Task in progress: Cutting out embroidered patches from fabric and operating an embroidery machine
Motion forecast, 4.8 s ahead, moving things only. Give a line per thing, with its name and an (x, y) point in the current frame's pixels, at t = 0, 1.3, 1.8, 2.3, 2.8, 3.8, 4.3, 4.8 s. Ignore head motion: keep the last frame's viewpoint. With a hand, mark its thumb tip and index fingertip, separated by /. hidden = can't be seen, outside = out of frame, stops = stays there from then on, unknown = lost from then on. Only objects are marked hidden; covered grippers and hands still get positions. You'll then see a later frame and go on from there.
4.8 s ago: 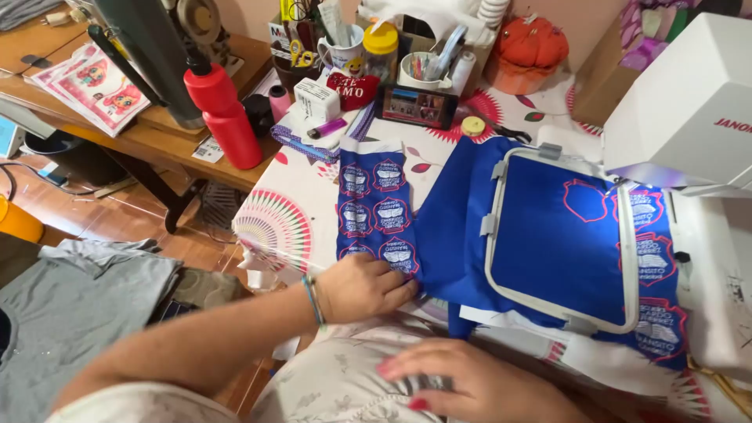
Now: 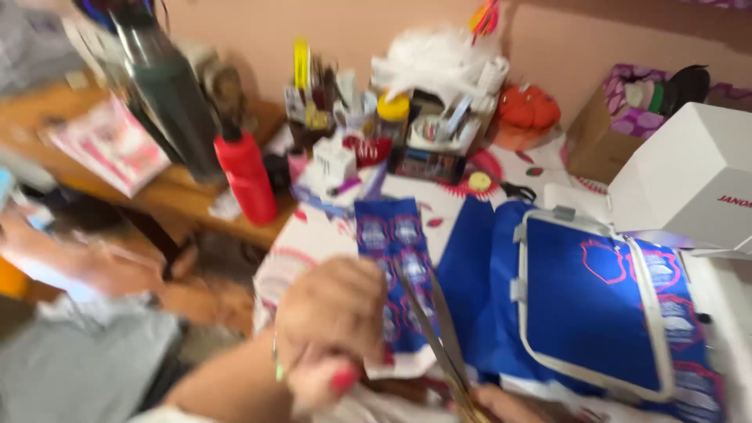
gold-handled scissors: (452, 376) (385, 358) (391, 349) (428, 352) (436, 325) (403, 283) (418, 295) (466, 392)
blue fabric strip with embroidered patches: (397, 282) (383, 273) (390, 267) (389, 269) (349, 280) (327, 339) (354, 339) (325, 321)
left hand: (357, 367)/(389, 366) (368, 292)/(352, 228) (380, 262)/(350, 242) (381, 250)/(354, 234) (348, 260)/(351, 231) (346, 327)/(347, 320) (351, 304)/(335, 327) (318, 284)/(299, 300)
right hand: (456, 418)/(447, 397) outside/(390, 376) (406, 421)/(392, 371) outside/(418, 369) (424, 391)/(427, 339) (370, 337)/(393, 308) (393, 343)/(410, 318) outside/(463, 403)

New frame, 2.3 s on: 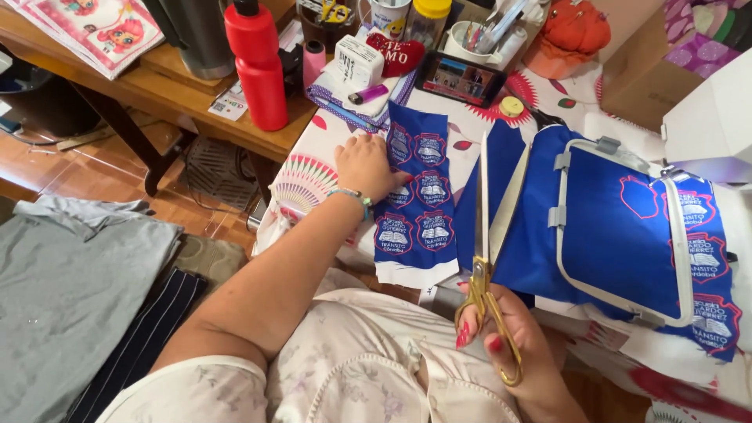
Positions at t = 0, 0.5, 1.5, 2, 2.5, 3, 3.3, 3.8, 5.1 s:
gold-handled scissors: (482, 270) (485, 247) (449, 205) (461, 219) (492, 316) (445, 291) stops
blue fabric strip with embroidered patches: (417, 197) (385, 201) (368, 257) (391, 260) (366, 238) (365, 248) (366, 246) (366, 244) (372, 243)
left hand: (413, 176)/(382, 158) (389, 179)/(391, 149) (397, 242)/(395, 237) (392, 223)/(374, 246) (361, 200)/(340, 216) (367, 206)/(340, 224) (366, 207)/(345, 225) (365, 204)/(345, 221) (377, 207)/(363, 221)
right hand: (490, 340)/(464, 289) (475, 307)/(469, 262) (413, 257)/(435, 230) (433, 265)/(448, 243) (496, 368)/(487, 327) (462, 343)/(448, 309) (462, 341)/(445, 308) (459, 338)/(450, 309) (454, 331)/(444, 307)

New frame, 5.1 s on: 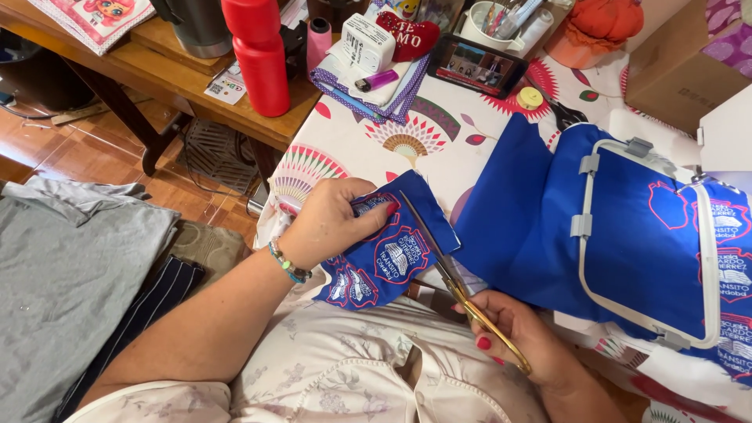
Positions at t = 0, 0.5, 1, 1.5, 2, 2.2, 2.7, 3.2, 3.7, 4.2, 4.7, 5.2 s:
gold-handled scissors: (457, 290) (458, 288) (461, 289) (456, 284) (458, 287) (458, 288) (462, 287) (461, 283) (491, 263) (493, 297) (474, 283) (464, 274)
blue fabric strip with embroidered patches: (385, 244) (387, 243) (390, 242) (393, 248) (394, 248) (393, 248) (395, 247) (400, 248) (427, 221) (403, 127) (437, 156) (445, 164)
left hand: (392, 206)/(377, 220) (394, 205)/(388, 216) (393, 204)/(388, 218) (400, 211)/(397, 220) (400, 211)/(393, 224) (398, 212)/(396, 220) (404, 212)/(397, 223) (409, 213)/(405, 222) (381, 259)/(389, 255) (383, 141)/(388, 123) (410, 147)/(416, 123) (418, 156)/(424, 128)
right hand: (468, 338)/(457, 310) (473, 338)/(458, 308) (472, 340)/(462, 310) (468, 339)/(457, 306) (471, 340)/(460, 309) (473, 341)/(462, 310) (474, 341)/(465, 310) (474, 341)/(464, 308) (510, 310)/(473, 279) (521, 352)/(474, 300) (480, 335)/(469, 303) (467, 328)/(458, 296)

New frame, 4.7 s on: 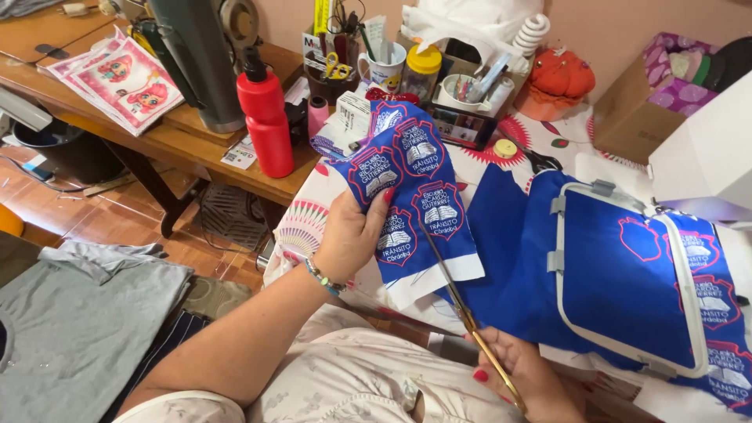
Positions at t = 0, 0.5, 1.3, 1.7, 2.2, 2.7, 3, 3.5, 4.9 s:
gold-handled scissors: (466, 318) (453, 307) (456, 311) (456, 311) (459, 314) (464, 313) (462, 303) (458, 294) (458, 296)
blue fabric strip with embroidered patches: (411, 200) (419, 206) (426, 222) (421, 217) (428, 224) (439, 240) (439, 244) (441, 255) (427, 257)
left hand: (388, 193)/(393, 174) (395, 200)/(399, 177) (399, 207)/(404, 186) (397, 207)/(400, 185) (401, 210)/(403, 187) (415, 225)/(417, 202) (415, 228)/(417, 208) (417, 236)/(419, 210) (422, 248)/(430, 225)
right hand: (475, 370)/(464, 339) (457, 359)/(450, 330) (460, 359)/(446, 323) (457, 354)/(447, 328) (460, 350)/(452, 330) (459, 345)/(452, 290) (460, 348)/(456, 334) (460, 354)/(466, 318) (471, 346)/(466, 339)

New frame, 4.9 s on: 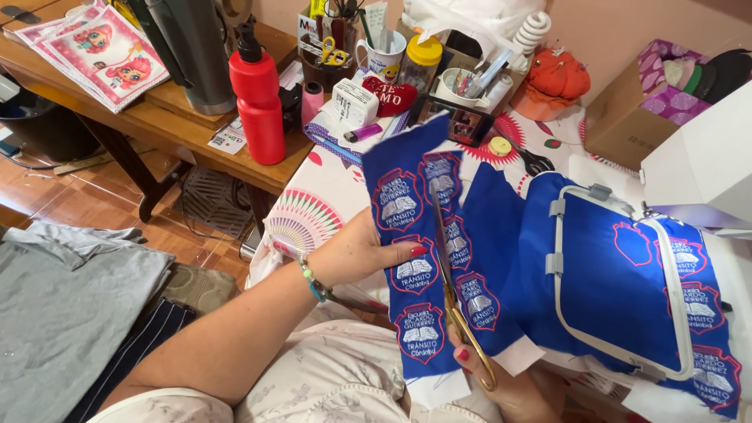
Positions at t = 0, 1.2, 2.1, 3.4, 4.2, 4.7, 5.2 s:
gold-handled scissors: (450, 296) (446, 299) (442, 285) (402, 248) (453, 302) (432, 257) (414, 235)
blue fabric strip with embroidered patches: (425, 258) (412, 274) (402, 289) (366, 284) (410, 124) (408, 192) (412, 186)
left hand: (421, 250)/(430, 226) (406, 230)/(413, 192) (418, 259)/(419, 231) (375, 249)/(376, 227) (405, 80)/(397, 79) (399, 211)/(414, 173) (392, 234)/(412, 213)
right hand: (462, 347)/(456, 339) (454, 350)/(452, 345) (437, 334)/(429, 303) (402, 283)/(399, 269) (471, 361)/(450, 312) (448, 301)/(458, 259) (414, 280)/(426, 282)

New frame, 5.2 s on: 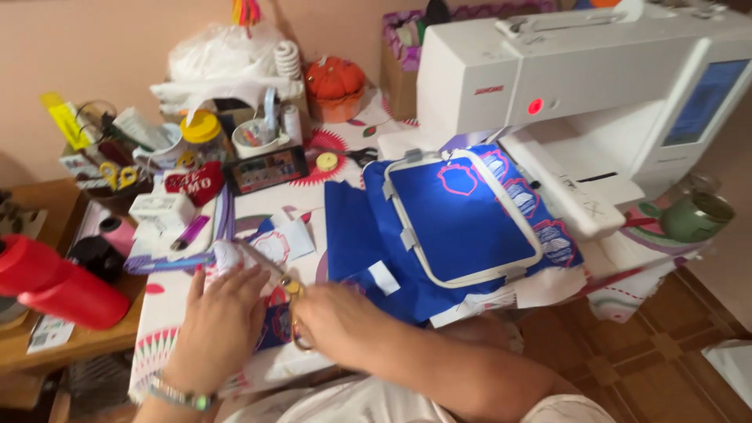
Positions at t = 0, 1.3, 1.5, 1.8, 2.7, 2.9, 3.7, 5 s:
left hand: (261, 305)/(268, 274) (298, 317)/(268, 277) (300, 317)/(266, 277) (260, 301)/(255, 278) (292, 315)/(254, 275) (285, 305)/(262, 264) (319, 301)/(303, 268) (528, 0)/(537, 4)
right hand: (296, 335)/(309, 327) (560, 104)/(558, 31) (561, 102)/(556, 31) (568, 98)/(556, 35) (560, 99)/(557, 34) (558, 99)/(556, 35) (561, 96)/(557, 34) outside

